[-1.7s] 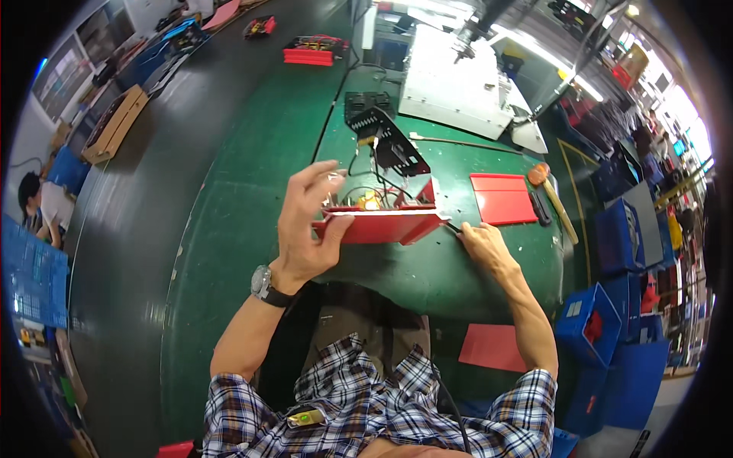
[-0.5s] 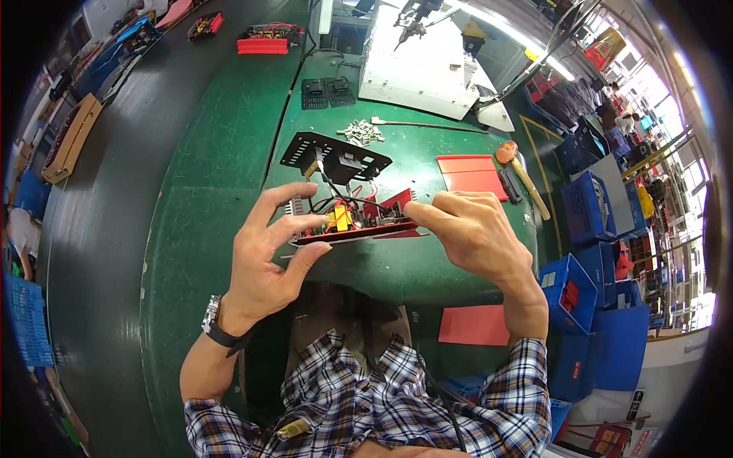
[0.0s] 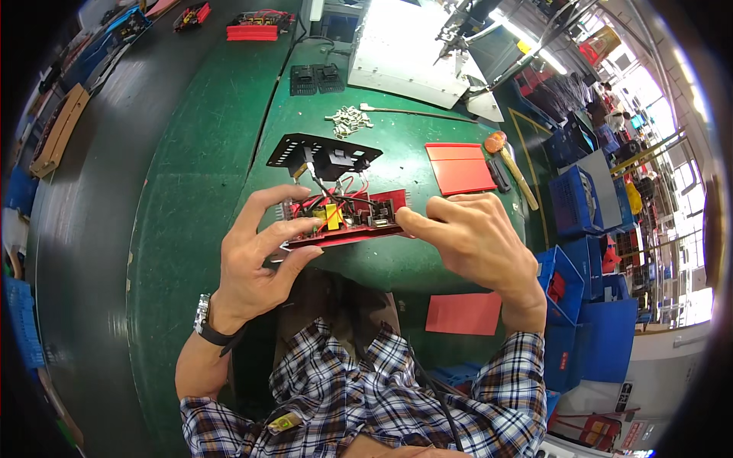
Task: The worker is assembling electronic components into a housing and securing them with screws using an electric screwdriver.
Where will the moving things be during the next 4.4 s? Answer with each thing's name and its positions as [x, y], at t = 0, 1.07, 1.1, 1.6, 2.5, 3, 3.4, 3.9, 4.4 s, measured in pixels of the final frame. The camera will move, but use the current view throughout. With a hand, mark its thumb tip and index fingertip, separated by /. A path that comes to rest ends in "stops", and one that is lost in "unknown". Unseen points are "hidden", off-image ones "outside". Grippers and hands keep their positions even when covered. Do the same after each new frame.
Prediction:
red inverter housing with black end panel: [344, 220] [342, 220] [340, 219] [323, 217] [335, 220] [348, 228] [343, 221] [336, 203] [335, 195]
left hand: [318, 249]/[317, 220] [313, 252]/[306, 232] [314, 254]/[308, 233] [310, 247]/[308, 225] [320, 247]/[321, 223] [320, 263]/[323, 242] [317, 256]/[320, 237] [326, 236]/[299, 195] [335, 230]/[290, 175]
right hand: [433, 230]/[408, 216] [365, 128]/[370, 128] [365, 127]/[370, 129] [374, 218]/[373, 214] [388, 234]/[387, 223] [355, 144]/[327, 149] [342, 176]/[328, 168] [350, 228]/[336, 146] [365, 214]/[347, 136]

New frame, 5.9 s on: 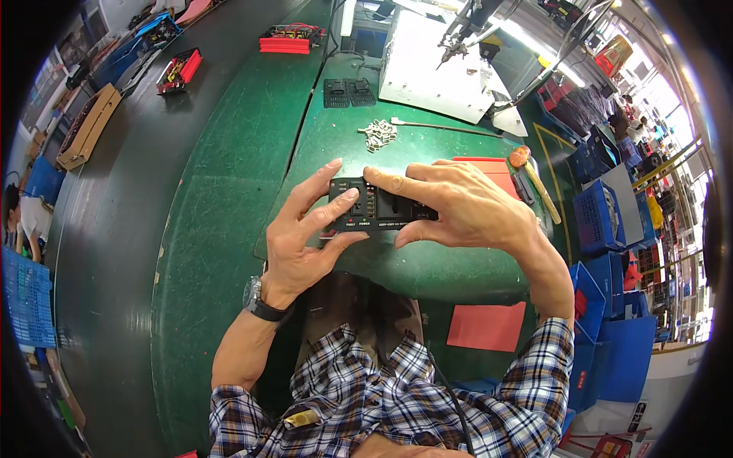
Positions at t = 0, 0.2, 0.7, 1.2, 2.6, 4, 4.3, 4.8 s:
red inverter housing with black end panel: [380, 206] [388, 198] [398, 190] [410, 189] [424, 181] [382, 202] [384, 209] [378, 208]
hanging electric screwdriver: [472, 23] [472, 23] [472, 23] [472, 23] [573, 95] [483, 57] [489, 65] [480, 81]
left hand: [363, 238]/[359, 192] [360, 233]/[365, 190] [353, 231]/[375, 190] [377, 227]/[409, 198] [381, 199]/[407, 175] [384, 200]/[366, 169] [376, 199]/[361, 175] [374, 198]/[364, 166]
right hand: [403, 246]/[372, 171] [409, 237]/[402, 160] [416, 231]/[402, 163] [488, 32]/[493, 13] [570, 61]/[574, 49] [420, 12]/outside [421, 14]/outside [451, 26]/[449, 20]

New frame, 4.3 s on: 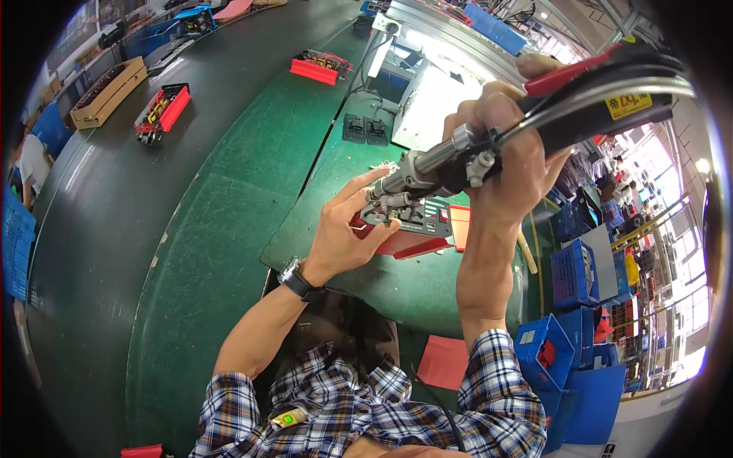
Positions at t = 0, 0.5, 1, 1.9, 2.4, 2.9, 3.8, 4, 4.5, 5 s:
red inverter housing with black end panel: [410, 229] [405, 228] [404, 231] [138, 278] [86, 369] stops
red inverter housing with black end panel: [163, 112] [163, 112] [163, 112] [163, 112] [142, 137] [147, 140] [403, 241] [423, 250] stops
hanging electric screwdriver: [510, 135] [504, 146] [491, 133] [500, 76] [500, 76] [500, 76] [500, 76] [500, 76] [500, 76] [529, 135]
left hand: [392, 225]/[384, 203] [390, 224]/[388, 195] [394, 228]/[360, 162] [164, 266]/[137, 246] [129, 162]/[121, 150] [144, 157]/[135, 156] [413, 263]/[398, 221] [419, 279]/[405, 223] [415, 279]/[422, 201] [426, 281]/[427, 225]
right hand: [486, 101]/[520, 55] [503, 115]/[500, 108] [483, 85]/[501, 58] [426, 207]/[427, 189] [357, 260]/[356, 240] [345, 262]/[350, 241] [429, 230]/[413, 223] [431, 245]/[416, 241] [430, 253]/[422, 243] [543, 106]/[534, 104]

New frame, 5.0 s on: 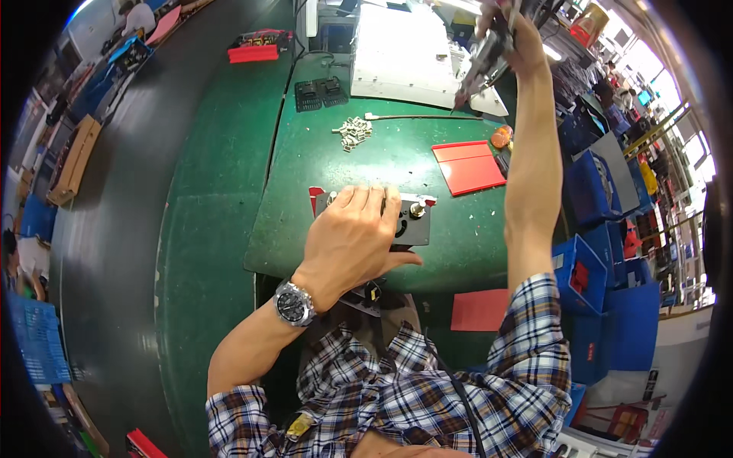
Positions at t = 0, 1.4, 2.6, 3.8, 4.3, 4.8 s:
red inverter housing with black end panel: [399, 220] [403, 221] [344, 220] [435, 254] [350, 166] [363, 197]
hanging electric screwdriver: [495, 46] [539, 70] [420, 67] [444, 31] stops
small flat metal blade: [417, 197] [417, 197] [417, 197] [417, 197] [399, 195] [447, 166]
left hand: [410, 249]/[392, 187] [411, 244]/[384, 194] [401, 219]/[393, 199] [303, 275]/[321, 269] [301, 132]/[293, 110] [338, 209]/[320, 190]
right hand: [501, 8]/[490, 9] outside [359, 12]/outside [370, 212]/[359, 205] [413, 203]/[410, 194] [448, 179]/[444, 172]

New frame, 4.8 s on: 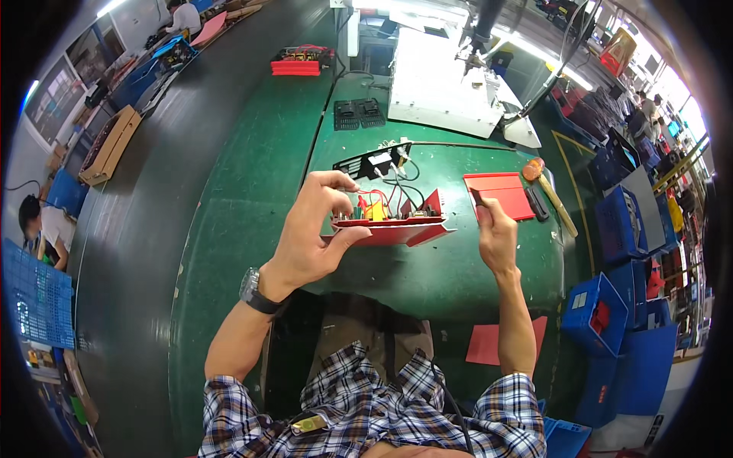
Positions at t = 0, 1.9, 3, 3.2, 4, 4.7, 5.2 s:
red inverter housing with black end panel: [387, 220] [368, 243] [375, 226] [376, 223] [373, 233] [392, 241] [417, 201]
small flat metal blade: [476, 197] [458, 237] stops
left hand: [364, 229]/[349, 208] [345, 272]/[338, 257] [367, 252]/[364, 228] [367, 248]/[364, 223] [368, 261]/[366, 236] [371, 271]/[372, 252] [370, 241]/[343, 189]
right hand: [476, 210]/[473, 202] [406, 178]/[404, 168] [415, 235]/[412, 233] [417, 233]/[412, 227] [420, 252]/[410, 234] [414, 184]/[398, 176] [352, 220]/[349, 192]

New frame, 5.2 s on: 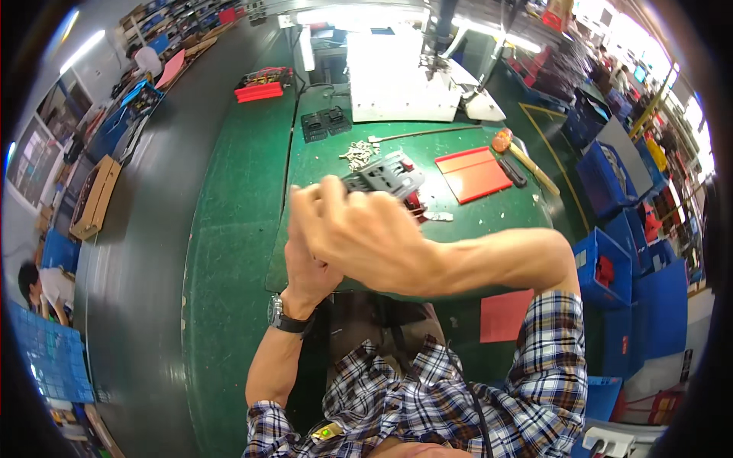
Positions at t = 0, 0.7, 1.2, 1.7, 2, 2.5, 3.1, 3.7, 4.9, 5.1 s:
red inverter housing with black end panel: [389, 189] [369, 226] [362, 210] [365, 219] [364, 222] [365, 220] [369, 222] [365, 218] [374, 196] [372, 199]
left hand: [353, 236]/[318, 192] [359, 241]/[344, 203] [369, 248]/[306, 182] [371, 256]/[319, 191] [370, 258]/[319, 193] [370, 258]/[320, 195] [371, 264]/[344, 209] [365, 262]/[341, 209] [363, 221]/[372, 188] [365, 227]/[378, 196]
right hand: [331, 217]/[322, 191] [407, 240]/[358, 182] [390, 228]/[364, 172] [407, 239]/[367, 189] [408, 243]/[370, 192] [408, 243]/[368, 189] [412, 246]/[374, 189] [400, 243]/[370, 179] [385, 223]/[367, 165] [422, 41]/[424, 16]

